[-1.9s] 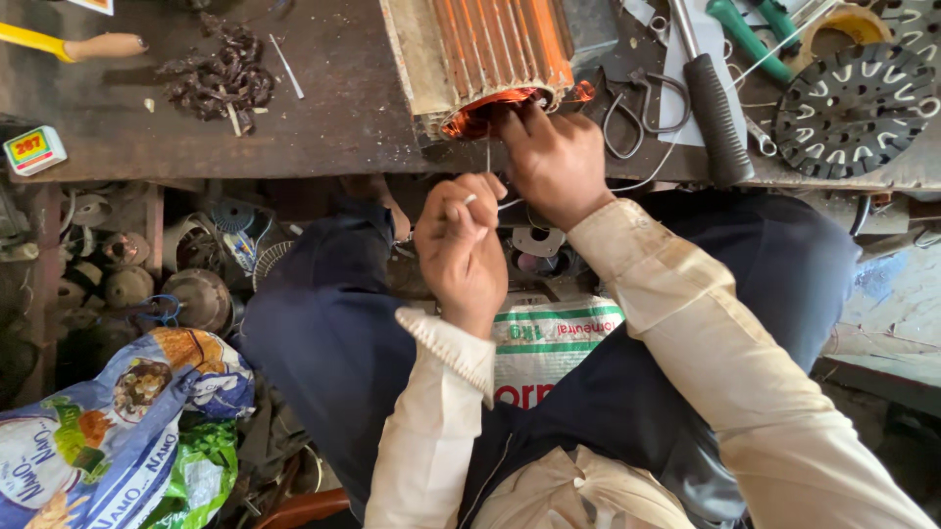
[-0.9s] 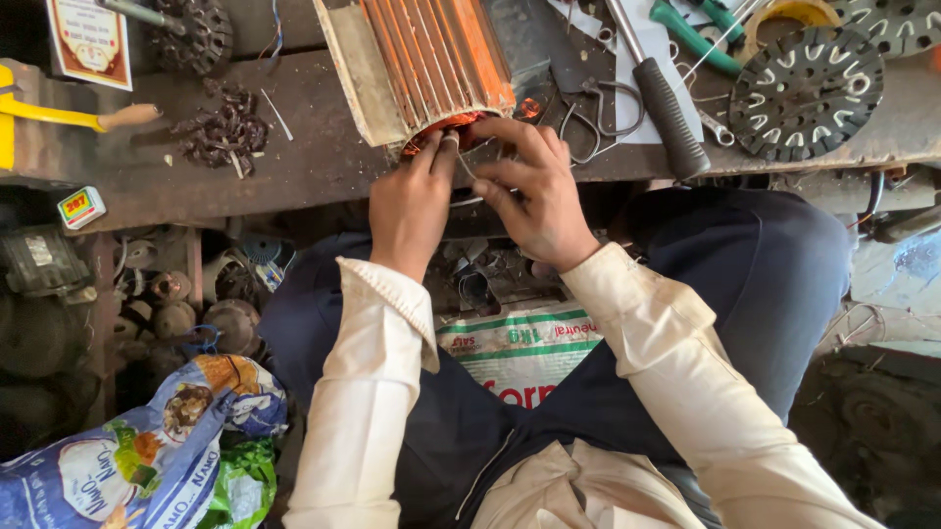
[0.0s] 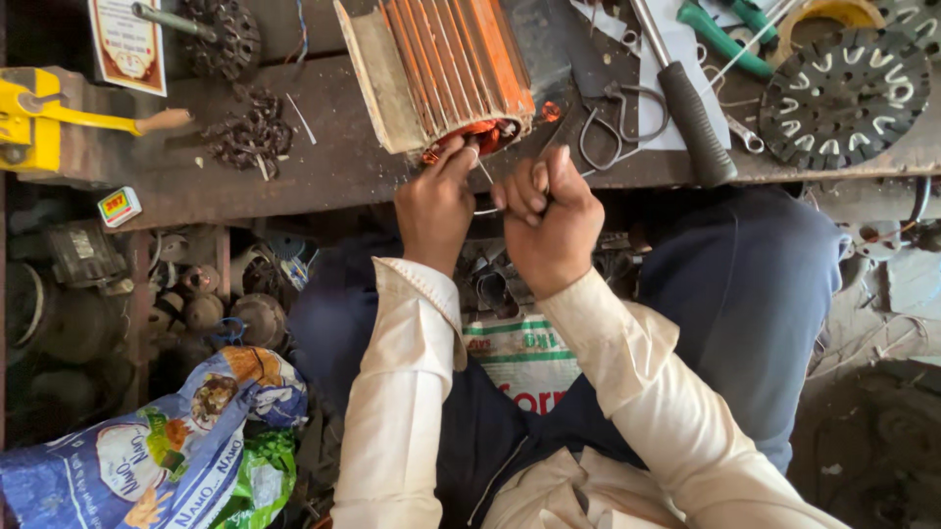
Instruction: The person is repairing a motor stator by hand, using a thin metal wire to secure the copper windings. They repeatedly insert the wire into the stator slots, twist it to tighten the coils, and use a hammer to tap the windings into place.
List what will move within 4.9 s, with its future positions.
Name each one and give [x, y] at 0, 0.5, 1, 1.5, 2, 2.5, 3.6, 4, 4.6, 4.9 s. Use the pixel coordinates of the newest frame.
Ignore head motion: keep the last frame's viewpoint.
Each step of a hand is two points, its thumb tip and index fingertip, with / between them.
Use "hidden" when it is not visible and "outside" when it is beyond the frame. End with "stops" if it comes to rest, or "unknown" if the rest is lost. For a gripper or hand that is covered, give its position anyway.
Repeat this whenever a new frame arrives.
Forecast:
white binding cord: [485, 173] [489, 180] [448, 223] [480, 228] [538, 281] [485, 211] [503, 201] [475, 170] [483, 161] [573, 190]
left hand: [456, 174]/[473, 145] [463, 171]/[473, 145] [464, 256]/[468, 241] [534, 336]/[507, 317] [521, 281]/[513, 270] [481, 210]/[482, 193] [479, 214]/[477, 215] [358, 191]/[355, 197] [419, 253]/[438, 242] [413, 262]/[425, 254]
right hand: [569, 148]/[549, 185] [539, 193]/[520, 219] [490, 232]/[479, 202] [501, 260]/[475, 236] [513, 246]/[488, 220] [512, 263]/[484, 236] [491, 195]/[479, 160] [561, 186]/[562, 169] [514, 227]/[522, 212] [529, 220]/[541, 201]

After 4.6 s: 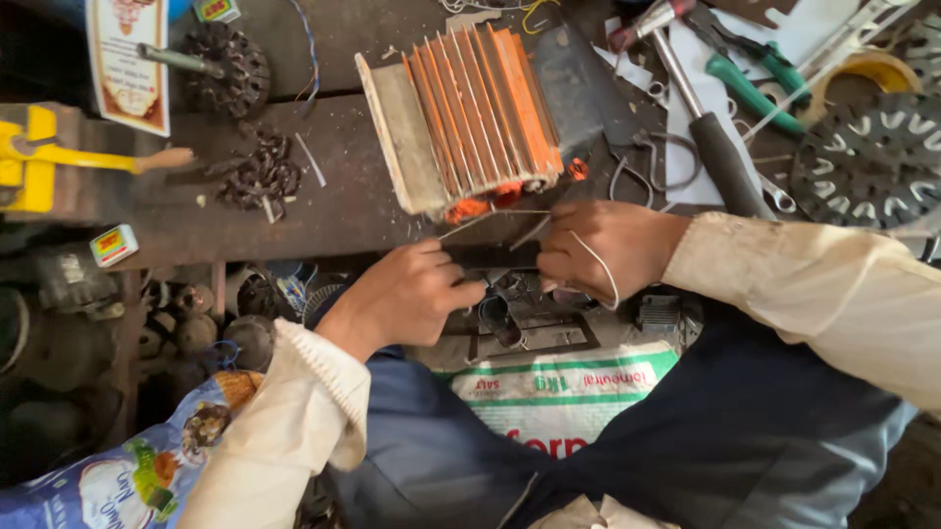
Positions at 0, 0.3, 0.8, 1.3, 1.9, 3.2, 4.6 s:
white binding cord: [522, 215] [628, 260] [537, 235] [554, 313] [518, 252] [518, 219] [507, 236]
left hand: [451, 308]/[472, 298] [442, 313]/[456, 306] [507, 363]/[491, 356] [542, 347]/[535, 331] [524, 246]/[531, 240] [436, 256]/[433, 259] [494, 276]/[493, 273]
right hand: [554, 286]/[564, 272] [567, 276]/[582, 257] [546, 316]/[571, 308] [533, 308]/[515, 267] [533, 279]/[527, 268] [598, 203]/[553, 195] [641, 198]/[661, 145]

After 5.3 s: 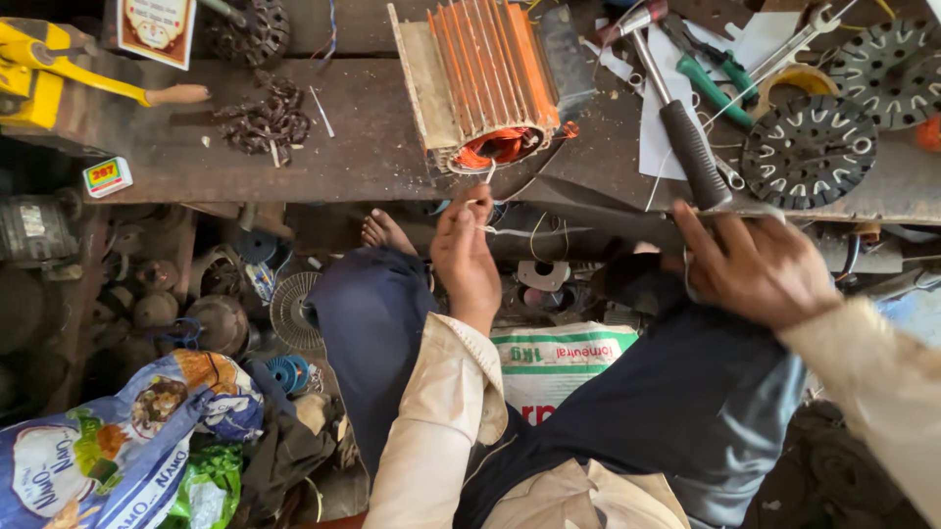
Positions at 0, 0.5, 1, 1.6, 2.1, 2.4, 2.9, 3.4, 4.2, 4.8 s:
orange finned motor stator: [479, 85] [479, 85] [479, 85] [479, 85] [479, 85] [475, 75] [472, 86] [474, 67] stops
white binding cord: [507, 231] [549, 215] [596, 266] [609, 263] [648, 200] [645, 176] [645, 176] [645, 176] [666, 270] [560, 170]
large metal scissors: [654, 228] [607, 171] [662, 201] [627, 82] stops
red-faced hammer with black grip: [673, 109] [673, 109] [673, 109] [673, 109] [673, 109] [673, 109] [673, 109] [673, 109] [673, 109] [665, 79]
left hand: [464, 213]/[472, 197] [492, 205]/[505, 203] [556, 256]/[559, 257] [568, 265]/[572, 251] [443, 207]/[395, 181] [476, 158]/[405, 84] [481, 165]/[394, 90] [484, 138]/[434, 129] [535, 311]/[571, 289] [442, 232]/[413, 177]
right hand: [685, 254]/[681, 205] [652, 154]/[611, 133] [705, 147]/[687, 154] [654, 143]/[644, 132] [562, 258]/[563, 242] [497, 138]/[571, 104] [497, 147]/[572, 98] [501, 136]/[576, 103] [540, 295]/[535, 267] [657, 118]/[693, 107]

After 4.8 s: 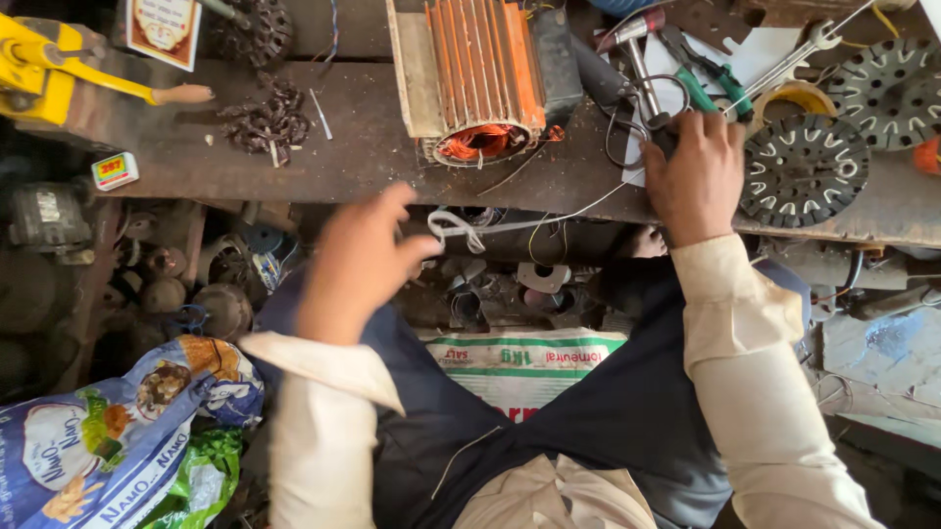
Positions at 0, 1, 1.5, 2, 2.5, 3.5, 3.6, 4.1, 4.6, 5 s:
orange finned motor stator: [470, 81] [484, 97] [488, 94] [493, 91] [497, 88] [497, 91] [494, 90] [507, 95] [503, 91] [507, 84]
red-faced hammer with black grip: [651, 103] [695, 97] [544, 110] [531, 132] [507, 176] [500, 166] [523, 168] [523, 117] [519, 129] [528, 130]
left hand: [432, 244]/[406, 191] outside/[432, 38] unknown
right hand: [643, 139]/[677, 130] [647, 180]/[685, 122] [581, 196]/[566, 117] [557, 201]/[556, 123] [514, 216]/[541, 162] [495, 226]/[518, 167] [511, 224]/[529, 158] [568, 187]/[530, 123] [570, 187]/[533, 132] [568, 203]/[540, 140]

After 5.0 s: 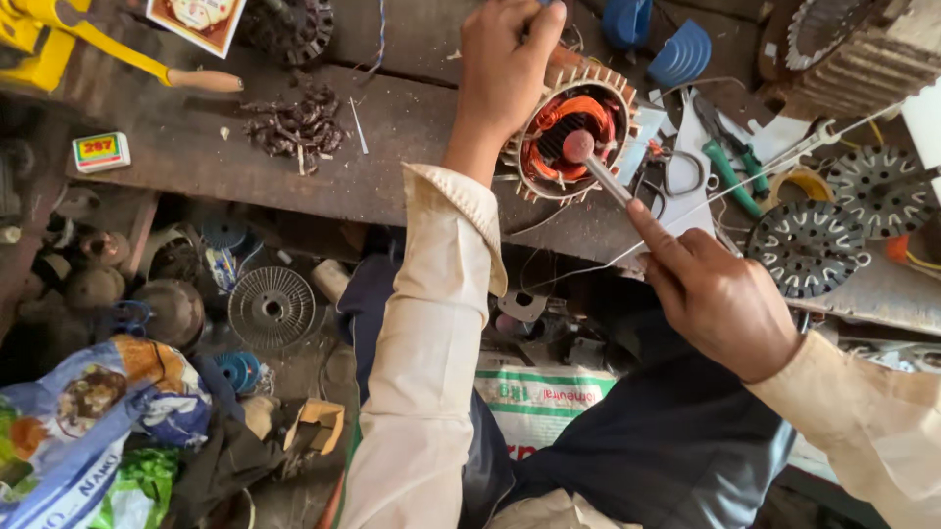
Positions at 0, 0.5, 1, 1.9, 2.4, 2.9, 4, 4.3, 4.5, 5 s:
orange finned motor stator: [570, 129] [551, 127] [516, 137] [531, 149] [532, 147] [516, 168] [530, 177] [541, 180] [525, 198] [524, 185]
red-faced hammer with black grip: [620, 194] [701, 111] [733, 128] [717, 183] stops
left hand: [554, 15]/[527, 46] [525, 25]/[512, 5] [459, 64]/[450, 7] [504, 144]/[509, 67] [524, 162]/[502, 77] [467, 235]/[451, 177] [611, 141]/[598, 123] [611, 231]/[608, 198] [598, 238]/[610, 182] [510, 269]/[517, 199]
right hand: [648, 273]/[635, 208] [694, 169]/[724, 99] [717, 169]/[742, 125] [560, 144]/[559, 112] [545, 138]/[556, 116] [555, 163]/[533, 104] [502, 268]/[499, 248] [498, 426]/[490, 386] [523, 365]/[516, 347] [537, 350]/[528, 349]

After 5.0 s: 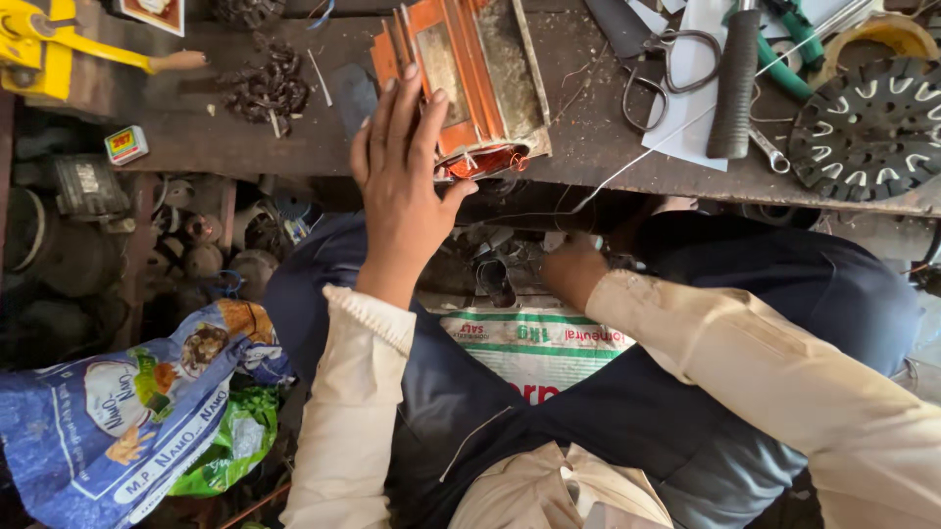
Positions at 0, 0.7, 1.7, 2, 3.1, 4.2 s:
orange finned motor stator: [468, 85] [464, 85] [475, 74] [479, 75] [467, 66] [467, 66]
white binding cord: [625, 169] [625, 169] [625, 169] [625, 169] [605, 182] [605, 195]
left hand: [475, 184]/[437, 99] [470, 157]/[418, 109] [462, 170]/[456, 147] [468, 168]/[463, 140] [491, 262]/[494, 237] [508, 238]/[509, 232]
right hand: [548, 274]/[541, 273] [507, 178]/[504, 166] [491, 161]/[496, 142] [489, 165]/[500, 147] [547, 281]/[552, 275] [687, 144]/[684, 133]

